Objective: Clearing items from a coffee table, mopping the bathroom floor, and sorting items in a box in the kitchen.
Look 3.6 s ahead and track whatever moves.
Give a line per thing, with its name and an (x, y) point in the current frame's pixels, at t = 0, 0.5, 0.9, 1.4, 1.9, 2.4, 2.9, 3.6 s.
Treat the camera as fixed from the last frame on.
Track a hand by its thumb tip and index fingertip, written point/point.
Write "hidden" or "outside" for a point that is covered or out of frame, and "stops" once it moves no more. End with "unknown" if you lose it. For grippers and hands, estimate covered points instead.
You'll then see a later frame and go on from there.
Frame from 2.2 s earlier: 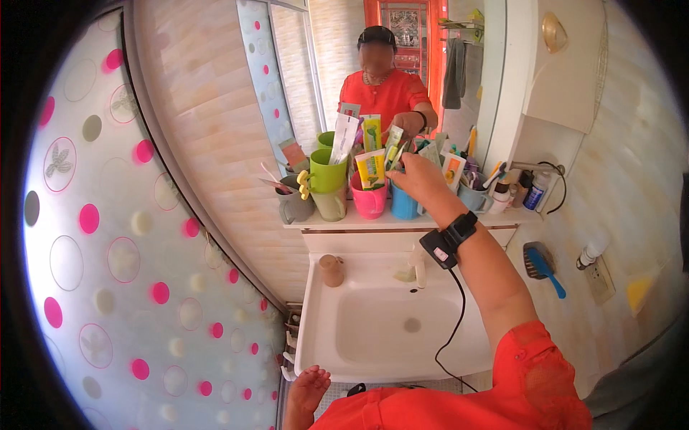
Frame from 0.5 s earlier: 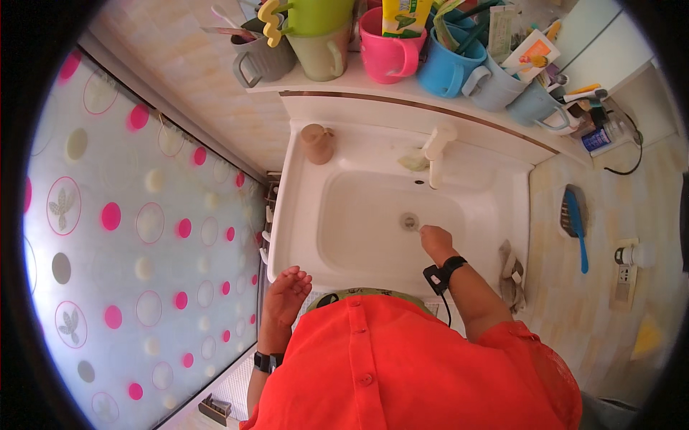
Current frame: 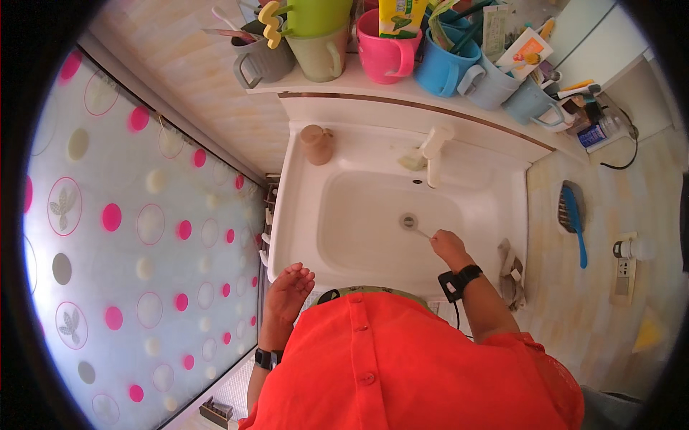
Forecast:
slim gray toothbrush: (425, 235) (387, 248) (456, 235) (386, 247) (424, 228) (450, 244) (403, 244) (395, 244)
left hand: (293, 272)/(297, 267) (291, 277)/(295, 272) (280, 278)/(284, 274) unknown
right hand: (435, 239)/(437, 240) (398, 256)/(398, 251) (453, 243)/(453, 245) (397, 251)/(398, 252) (426, 231)/(427, 232) (450, 252)/(450, 253) (413, 255)/(411, 251) (411, 250)/(408, 245)

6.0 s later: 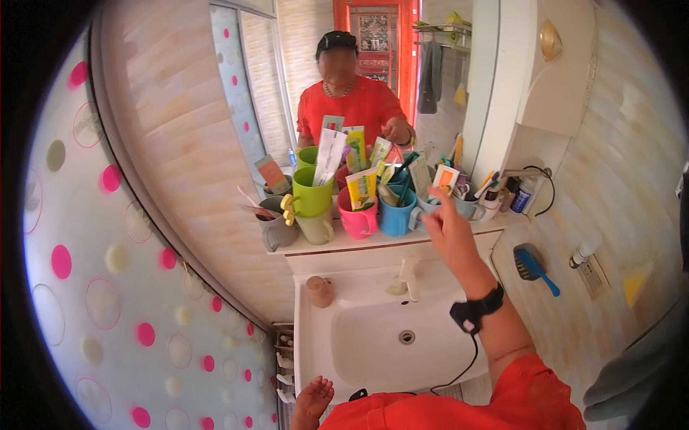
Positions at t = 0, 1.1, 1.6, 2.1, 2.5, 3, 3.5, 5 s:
left hand: (315, 382)/(319, 379) (401, 383)/(407, 383) (424, 429)/(428, 429) outside outside outside unknown
right hand: (427, 219)/(433, 194) outside outside unknown

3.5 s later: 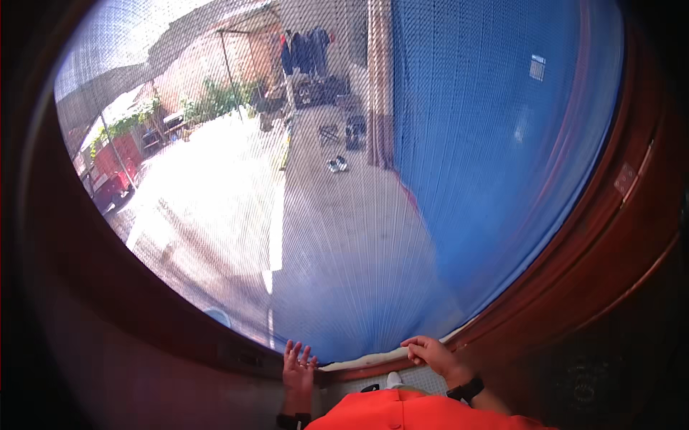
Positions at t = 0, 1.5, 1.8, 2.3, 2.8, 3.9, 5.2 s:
blue mesh door curtain with maroon trim: hidden (115, 258) (115, 258) (115, 258) (115, 258) (115, 258) (56, 289)
left hand: (291, 352)/(292, 341) (306, 235)/(312, 236) (305, 217)/(310, 218) (282, 236)/(287, 235) (241, 265)/(244, 263) (181, 279)/(183, 278) (93, 328)/(94, 336)
right hand: (410, 346)/(403, 346) (416, 158)/(414, 160) (375, 171)/(372, 174) (327, 188)/(324, 192) (273, 209)/(271, 212) (193, 219)/(193, 222) (120, 253)/(120, 256)

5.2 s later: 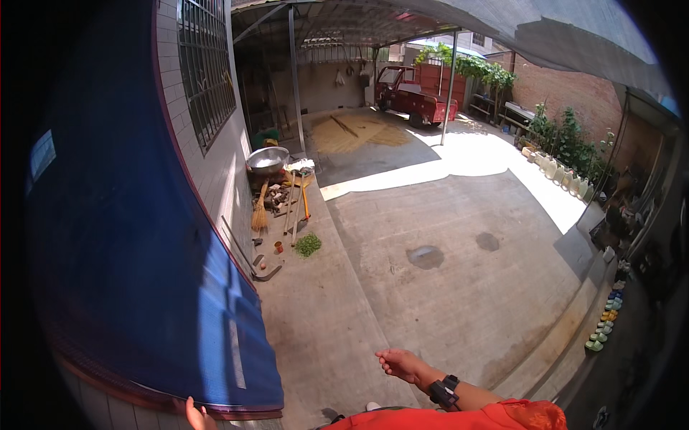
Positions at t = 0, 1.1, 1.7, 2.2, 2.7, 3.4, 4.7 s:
blue mesh door curtain with maroon trim: (151, 242) (141, 184) (201, 116) (203, 141) hidden hidden hidden
left hand: (193, 396)/(186, 389) (180, 273)/(178, 268) (173, 271)/(174, 270) (153, 279)/(157, 278) (127, 294)/(130, 293) (114, 284)/(116, 282) (97, 271)/(99, 270)
right hand: (389, 356)/(382, 357) (197, 263)/(194, 261) (229, 145)/(229, 145) (169, 247)/(169, 251) (142, 254)/(141, 257) (126, 239)/(126, 241) (106, 239)/(106, 240)

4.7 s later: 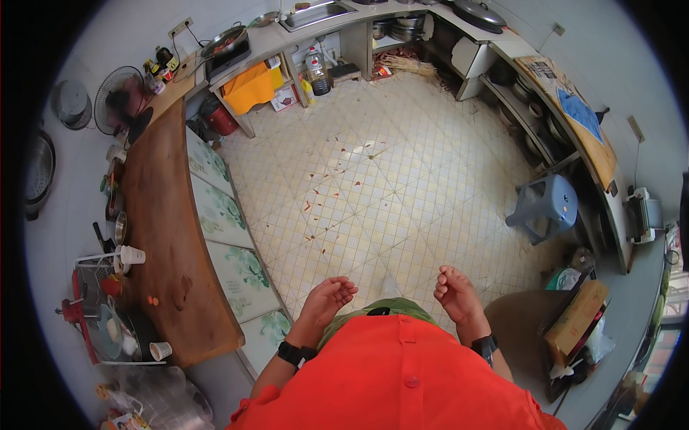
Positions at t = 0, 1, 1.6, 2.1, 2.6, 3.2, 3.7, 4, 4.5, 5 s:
left hand: (338, 283)/(345, 280) (329, 234)/(337, 233) (333, 246)/(340, 243) (337, 246)/(344, 244) (347, 242)/(354, 240) (347, 238)/(356, 236) (339, 240)/(347, 237) (329, 243)/(336, 238) (319, 249)/(326, 244) (319, 252)/(325, 246)
right hand: (450, 271)/(445, 270) (426, 233)/(419, 233) (418, 241)/(411, 242) (421, 248)/(414, 249) (432, 250)/(425, 248) (433, 238)/(427, 239) (422, 230)/(418, 233) (414, 227)/(410, 231) (402, 226)/(397, 229) (399, 228)/(396, 231)

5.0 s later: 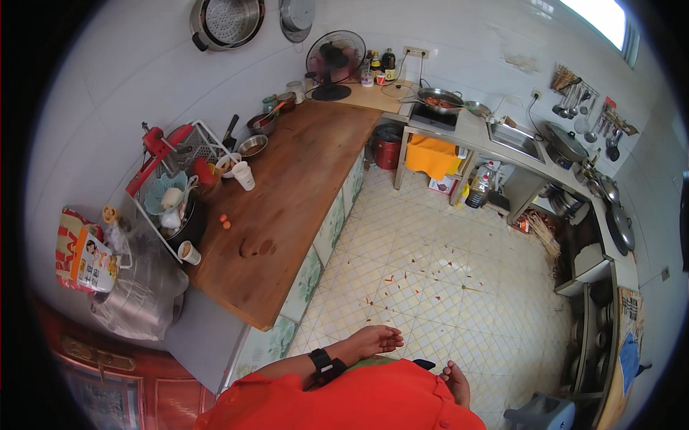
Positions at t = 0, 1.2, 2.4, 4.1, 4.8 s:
left hand: (391, 332)/(398, 333) (393, 335)/(400, 336) (391, 336)/(398, 337) (417, 344)/(421, 347) (427, 356)/(430, 358)
right hand: (456, 365)/(452, 365) (455, 368)/(449, 368) (453, 369)/(447, 368) (454, 399)/(450, 394) (453, 418)/(451, 413)

